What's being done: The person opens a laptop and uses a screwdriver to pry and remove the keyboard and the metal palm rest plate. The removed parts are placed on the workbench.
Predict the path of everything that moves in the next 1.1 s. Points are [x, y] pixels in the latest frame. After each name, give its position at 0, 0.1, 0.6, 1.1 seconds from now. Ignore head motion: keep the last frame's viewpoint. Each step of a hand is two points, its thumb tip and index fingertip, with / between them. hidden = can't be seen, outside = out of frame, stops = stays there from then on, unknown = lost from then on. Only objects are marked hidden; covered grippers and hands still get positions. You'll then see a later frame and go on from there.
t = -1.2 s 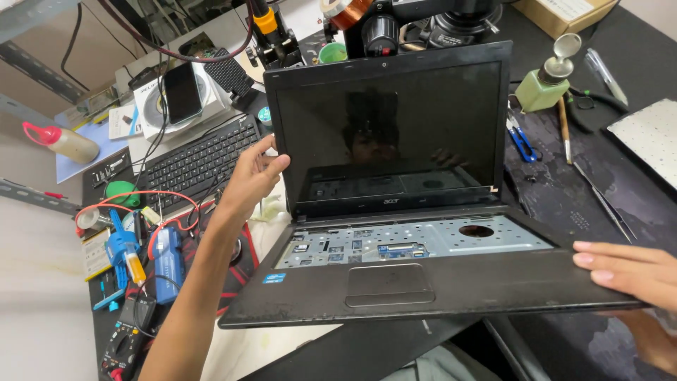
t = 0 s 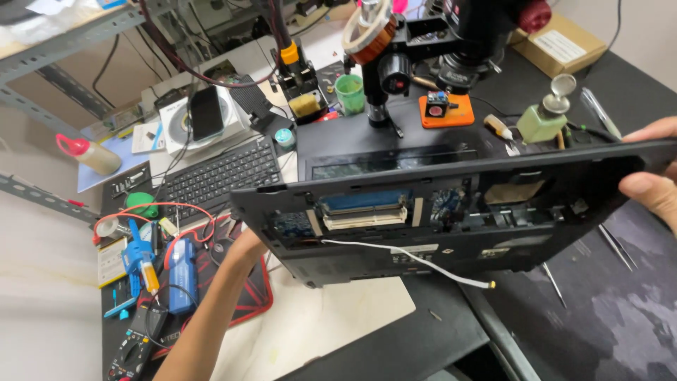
black Acer laptop: [439, 222] [437, 224] [443, 218] [456, 208]
left hand: [293, 224]/[298, 216] [292, 221]/[297, 213] [324, 196]/[312, 213] [445, 205]/[427, 175]
right hand: [619, 174]/[627, 154] [607, 174]/[612, 152] [594, 163]/[595, 138] [595, 160]/[606, 124]

